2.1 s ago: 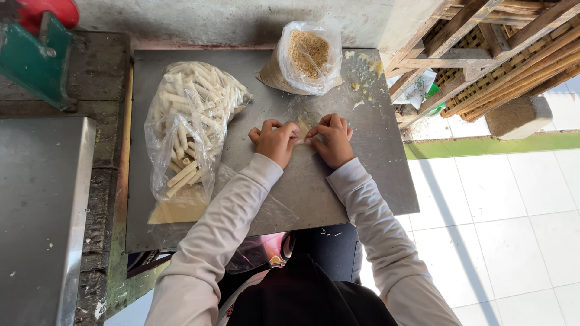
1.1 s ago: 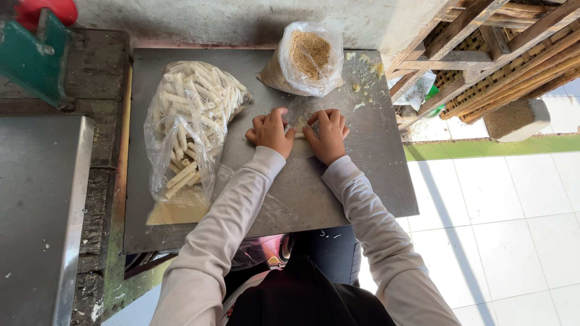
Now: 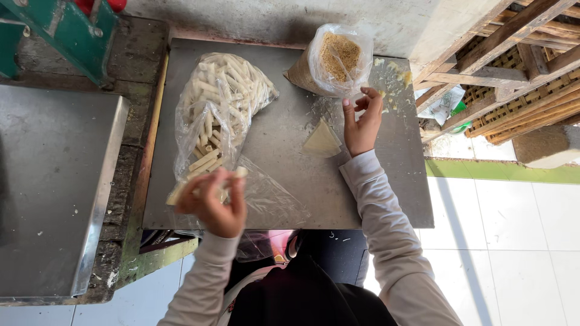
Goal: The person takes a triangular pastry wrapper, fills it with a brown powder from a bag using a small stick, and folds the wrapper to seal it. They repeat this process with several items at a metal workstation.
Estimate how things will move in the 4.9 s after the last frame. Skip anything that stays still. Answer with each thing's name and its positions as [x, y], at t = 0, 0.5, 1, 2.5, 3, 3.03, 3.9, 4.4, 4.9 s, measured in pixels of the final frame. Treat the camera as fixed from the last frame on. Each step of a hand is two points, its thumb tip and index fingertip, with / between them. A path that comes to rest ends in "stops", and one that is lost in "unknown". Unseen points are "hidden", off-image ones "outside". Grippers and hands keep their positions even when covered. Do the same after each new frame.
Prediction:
small clear plastic spoon: hidden [343, 63] [346, 64] [351, 147] hidden hidden hidden hidden hidden
left hand: [240, 174]/[222, 168] [224, 153]/[210, 139] [306, 147]/[301, 127] [316, 139]/[314, 124] [319, 147]/[321, 127] [319, 147]/[322, 127] [321, 147]/[325, 132] [320, 145]/[325, 138] [320, 138]/[320, 123]
right hand: [345, 100]/[362, 93] [348, 73]/[352, 71] [355, 72]/[356, 70] [376, 155]/[371, 149] [358, 94]/[366, 93] [354, 105]/[361, 104] [331, 149]/[328, 144] [326, 160]/[325, 147] [324, 145]/[331, 137]

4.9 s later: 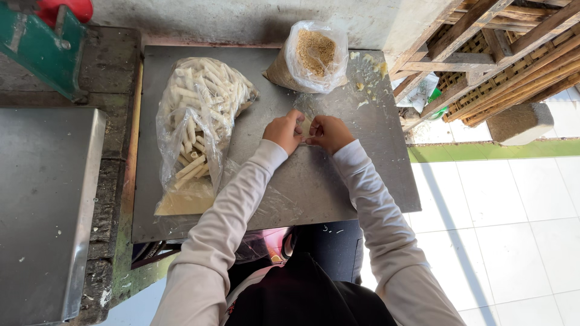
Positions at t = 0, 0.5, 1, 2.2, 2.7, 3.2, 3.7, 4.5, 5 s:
triangular pastry wrapper: [305, 132] [307, 131] [305, 130] [305, 130] [307, 131] [309, 126] [178, 171] hidden hidden
left hand: [303, 136]/[302, 121] [305, 137]/[300, 124] [303, 132]/[300, 120] [302, 130]/[303, 116] [301, 128]/[290, 105] [314, 129]/[310, 114] [192, 167]/[171, 159] [292, 136]/[289, 121] [297, 138]/[292, 117]
right hand: [308, 142]/[315, 134] [310, 138]/[316, 135] [311, 135]/[314, 131] [310, 133]/[311, 128] [311, 127]/[314, 120] [323, 110]/[327, 111] [326, 84]/[339, 77] [332, 69]/[334, 66] [344, 70]/[343, 66]

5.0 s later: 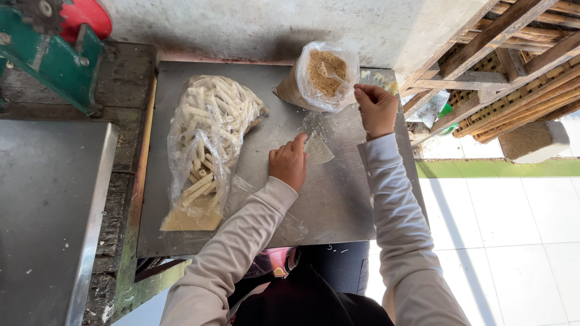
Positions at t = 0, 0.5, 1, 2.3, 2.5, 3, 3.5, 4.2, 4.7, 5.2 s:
small clear plastic spoon: [344, 82] [342, 143] [336, 152] hidden hidden hidden hidden hidden hidden hidden
left hand: [306, 156]/[302, 135] [304, 160]/[306, 140] [302, 162]/[300, 140] [312, 156]/[312, 134] [317, 161]/[319, 138] [314, 162]/[321, 141] [314, 156]/[313, 137] [308, 150]/[308, 136] stops
right hand: [356, 91]/[356, 87] [367, 150]/[364, 146] [354, 154]/[351, 149] [334, 157]/[339, 152] [334, 156]/[338, 153] [324, 160]/[324, 153] [319, 154]/[319, 149] [317, 148]/[321, 146] [317, 149]/[322, 142] [318, 147]/[322, 141]

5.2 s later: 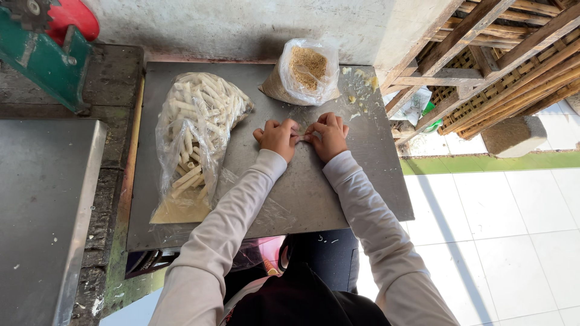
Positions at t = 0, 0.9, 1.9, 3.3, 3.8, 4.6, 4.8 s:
triangular pastry wrapper: [301, 137] [301, 122] hidden hidden hidden hidden hidden
bag of rolled pastries: [198, 129] [198, 129] [198, 129] [203, 70] [234, 47] [217, 67] [217, 67]
left hand: [297, 138]/[296, 129] [294, 129]/[297, 113] [301, 117]/[300, 104] [129, 26]/[122, 11] outside [241, 223]/[210, 194] [259, 263]/[252, 243]
right hand: [306, 139]/[310, 133] [302, 120]/[307, 117] [306, 113]/[309, 110] [320, 111]/[322, 110] [318, 112]/[320, 112] [311, 115]/[316, 116] [305, 122]/[308, 121]

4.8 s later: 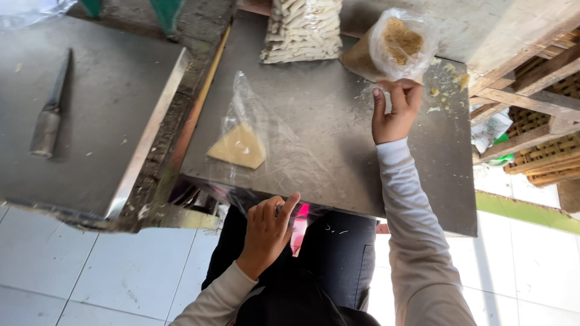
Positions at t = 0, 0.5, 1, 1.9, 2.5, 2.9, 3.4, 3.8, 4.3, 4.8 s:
clear plastic bag: [267, 158] [264, 163] [262, 161] [302, 161] [258, 160] [248, 136] [274, 150] [279, 149] stops
stack of triangular pastry wrappers: [238, 148] [238, 148] [233, 150] [294, 155] [361, 225] [403, 162] [355, 138] [357, 135] [367, 118] [353, 105]
left hand: [292, 220]/[294, 193] [259, 197]/[256, 181] [243, 207]/[237, 176] [289, 148]/[286, 120] [233, 109]/[242, 91] [208, 101]/[224, 76] [298, 147]/[303, 127] [340, 102]/[344, 92] [339, 106]/[340, 111] [322, 82]/[354, 100]
right hand: [377, 90]/[381, 90] [300, 217]/[284, 212] [245, 176]/[243, 154] [300, 167]/[289, 151] [368, 219]/[360, 205] [402, 159]/[406, 153] [352, 116]/[367, 105] [352, 160]/[354, 141] [368, 119]/[369, 114] [342, 134]/[347, 113]

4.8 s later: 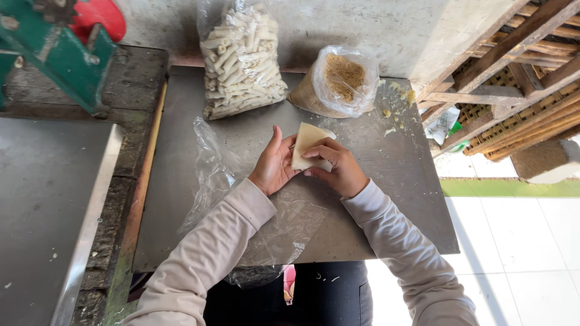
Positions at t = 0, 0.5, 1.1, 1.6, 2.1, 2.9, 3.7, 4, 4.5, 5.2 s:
stack of triangular pastry wrappers: [310, 147] [310, 149] [279, 144] [286, 144] [303, 152] [310, 158] [293, 140] stops
triangular pastry wrapper: hidden [322, 147] [342, 141] [338, 143] [336, 155] stops
triangular pastry wrapper: hidden hidden hidden hidden hidden hidden [360, 132] [328, 154] [327, 155] [334, 147]
left hand: [273, 126]/[310, 134] [301, 142]/[316, 138] [274, 152]/[274, 131] [281, 151]/[282, 131] [286, 143]/[301, 139] [307, 187]/[309, 145] [288, 157]/[286, 129] stops
right hand: [306, 176]/[306, 155] [324, 147]/[322, 147] [337, 157]/[336, 153] [321, 172]/[324, 168] [311, 182]/[313, 163] [311, 183]/[310, 175] [356, 139]/[357, 135] [333, 171]/[327, 167] [334, 174]/[326, 164] [336, 162]/[331, 157]

